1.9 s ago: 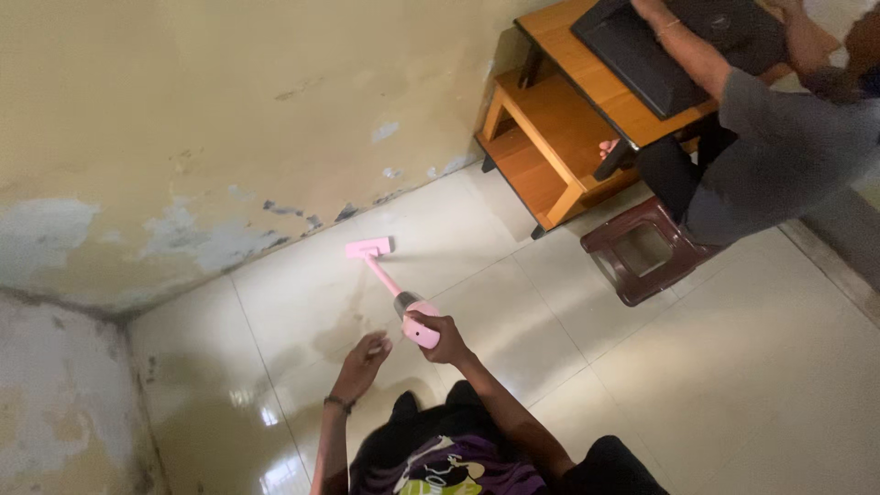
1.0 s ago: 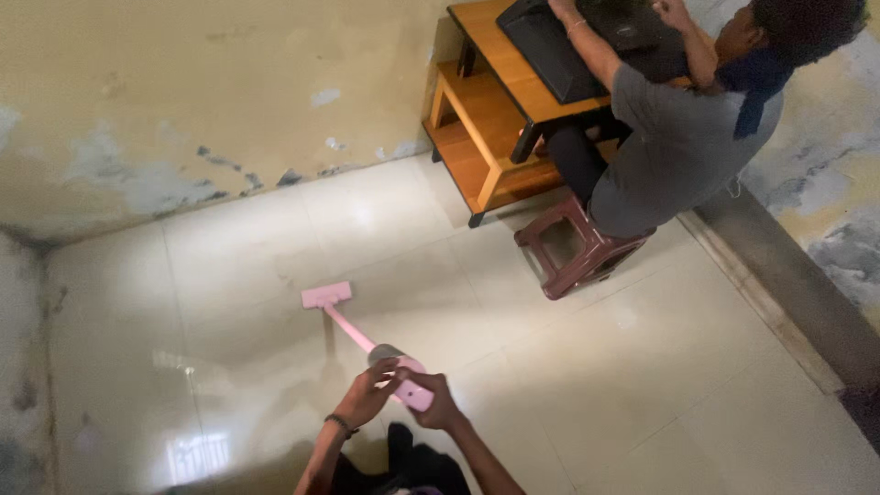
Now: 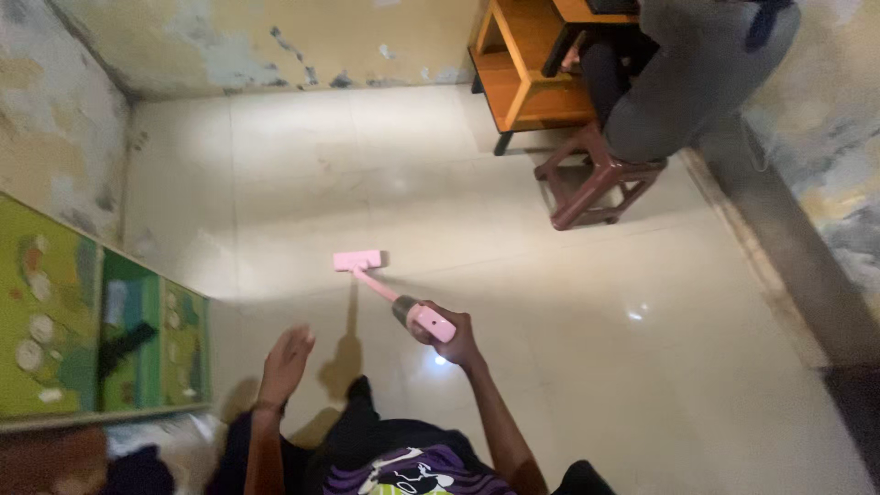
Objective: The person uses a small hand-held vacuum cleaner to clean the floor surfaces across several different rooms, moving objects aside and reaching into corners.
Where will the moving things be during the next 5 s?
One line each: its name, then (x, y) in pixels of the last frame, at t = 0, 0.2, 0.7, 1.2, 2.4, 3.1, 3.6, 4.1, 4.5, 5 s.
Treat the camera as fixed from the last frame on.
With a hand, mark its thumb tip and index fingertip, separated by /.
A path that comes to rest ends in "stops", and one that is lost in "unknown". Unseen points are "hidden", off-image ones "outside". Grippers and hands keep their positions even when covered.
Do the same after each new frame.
pink stick vacuum cleaner: (403, 307) (421, 363) (478, 441) (435, 400) (366, 213) (345, 75) (345, 98) (337, 174) (353, 232) (416, 329)
left hand: (313, 343)/(308, 329) (413, 364)/(411, 336) (494, 448)/(488, 392) (458, 422)/(449, 372) (334, 267)/(330, 255) (358, 125)/(337, 97) (346, 127)/(335, 105) (328, 217)/(331, 206) (365, 274)/(366, 262) (445, 361)/(426, 324)
right hand: (425, 331)/(422, 305) (450, 394)/(445, 365) (515, 476)/(509, 445) (447, 430)/(441, 407) (382, 246)/(379, 218) (357, 88)/(349, 62) (355, 120)/(356, 94) (342, 211)/(343, 184) (365, 272)/(362, 244) (443, 361)/(439, 338)

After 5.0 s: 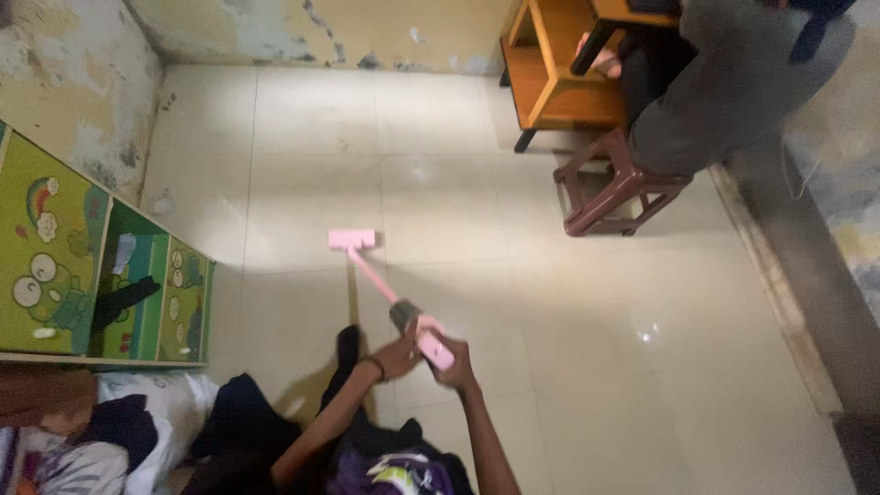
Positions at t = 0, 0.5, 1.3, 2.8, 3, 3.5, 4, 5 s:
pink stick vacuum cleaner: (401, 312) (390, 320) (340, 195) (345, 26) (339, 35) (320, 120) (332, 191) (426, 275)
left hand: (427, 349)/(415, 309) (359, 325)/(347, 300) (260, 232)/(254, 220) (317, 104)/(309, 101) (282, 123)/(270, 124) (262, 225)/(252, 222) (297, 271)/(292, 269) (424, 284)/(411, 272)
right hand: (424, 348)/(423, 325) (412, 357)/(410, 328) (363, 216)/(357, 189) (366, 28)/(364, 11) (360, 33)/(361, 16) (345, 130)/(345, 110) (356, 203)/(349, 180) (474, 305)/(460, 280)

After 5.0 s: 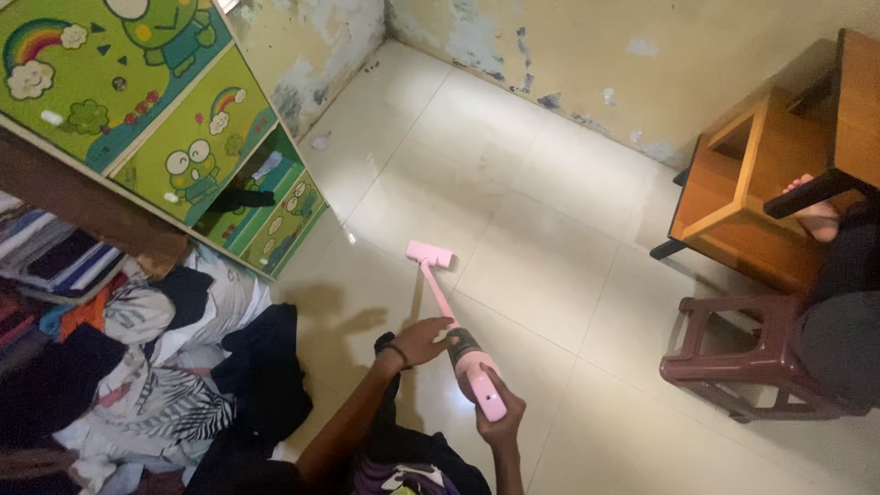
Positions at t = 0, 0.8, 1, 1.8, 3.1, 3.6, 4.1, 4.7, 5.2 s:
pink stick vacuum cleaner: (458, 338) (449, 216) (454, 185) (497, 65) (439, 170) (401, 248) (392, 350) (373, 306) (385, 216)
left hand: (455, 343)/(452, 323) (398, 234)/(397, 224) (391, 218)/(389, 210) (454, 98)/(446, 89) (376, 200)/(377, 187) (382, 268)/(385, 250) (396, 411)/(398, 357) (392, 354)/(383, 318) (401, 242)/(405, 224)
right hand: (486, 399)/(486, 365) (484, 245)/(489, 220) (485, 213)/(487, 190) (514, 83)/(514, 64) (455, 202)/(465, 182) (399, 290)/(399, 257) (386, 402)/(392, 364) (349, 342)/(375, 309) (377, 240)/(400, 205)

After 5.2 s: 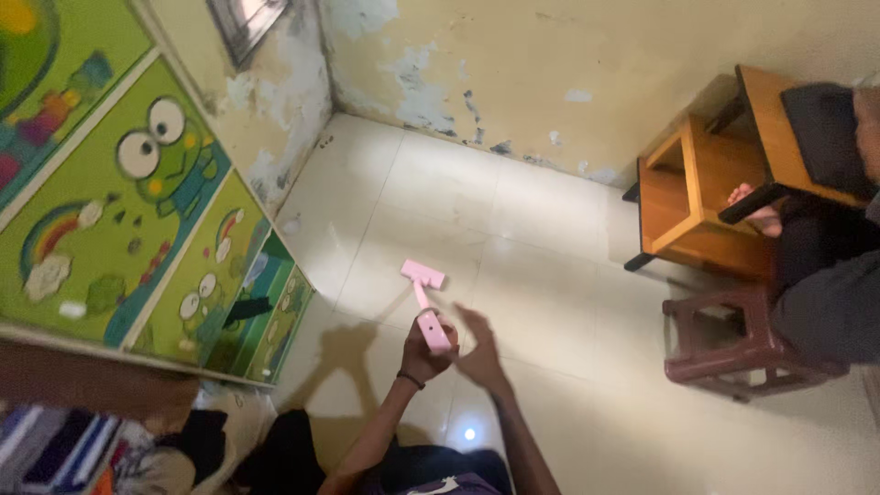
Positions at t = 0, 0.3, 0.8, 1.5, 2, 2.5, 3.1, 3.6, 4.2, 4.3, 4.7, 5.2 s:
pink stick vacuum cleaner: (426, 312) (439, 258) (495, 182) (509, 136) (491, 109) (494, 140) (484, 218) (465, 207) (463, 138) (463, 130) (465, 129) (457, 199)
left hand: (451, 336)/(446, 315) (465, 290)/(457, 268) (522, 210)/(514, 200) (507, 147)/(485, 129) (456, 169)/(433, 162) (446, 232)/(424, 233) (432, 260)/(420, 251) (386, 286)/(376, 280) (406, 212)/(393, 209) (410, 201)/(396, 198) (419, 195)/(408, 191) (392, 237)/(385, 231)
right hand: (438, 345)/(453, 305) (508, 291)/(521, 278) (542, 207)/(550, 195) (523, 133)/(523, 123) (495, 107)/(494, 95) (504, 133)/(505, 129) (511, 228)/(510, 214) (484, 227)/(482, 205) (467, 155)/(465, 135) (467, 150)/(465, 129) (469, 151)/(466, 132) (468, 224)/(471, 206)

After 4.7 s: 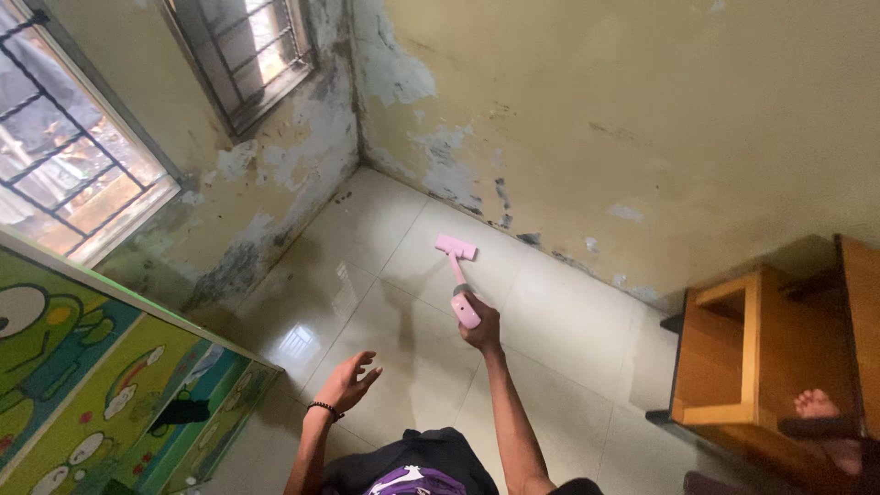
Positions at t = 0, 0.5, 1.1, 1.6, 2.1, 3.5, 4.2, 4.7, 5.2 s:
pink stick vacuum cleaner: (462, 289) (424, 396) outside outside outside outside (471, 337) (481, 296) (432, 368)
left hand: (381, 371)/(373, 355) (331, 429)/(330, 407) outside outside outside outside (386, 372)/(387, 354) (370, 350)/(368, 334) (320, 408)/(323, 387)
right hand: (461, 317)/(463, 292) (429, 437)/(440, 410) outside outside outside outside (480, 373)/(489, 346) (483, 323)/(495, 300) (438, 399)/(446, 371)

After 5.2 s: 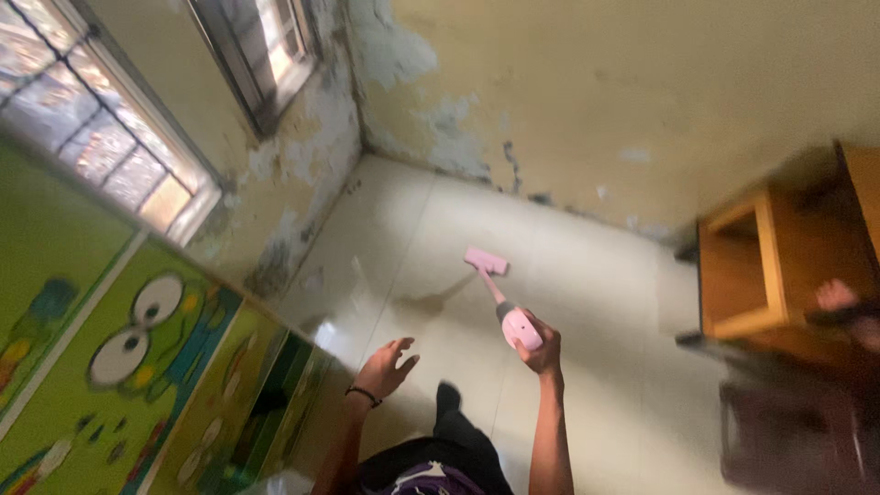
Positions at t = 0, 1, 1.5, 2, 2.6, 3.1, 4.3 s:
pink stick vacuum cleaner: (506, 311) outside outside outside outside (513, 451) (588, 246)
left hand: (415, 362)/(409, 345) outside outside outside outside/(387, 486) (395, 437)/(397, 413) (518, 296)/(510, 283)
right hand: (516, 336)/(520, 311) outside outside outside outside outside/(528, 476) (584, 273)/(590, 251)

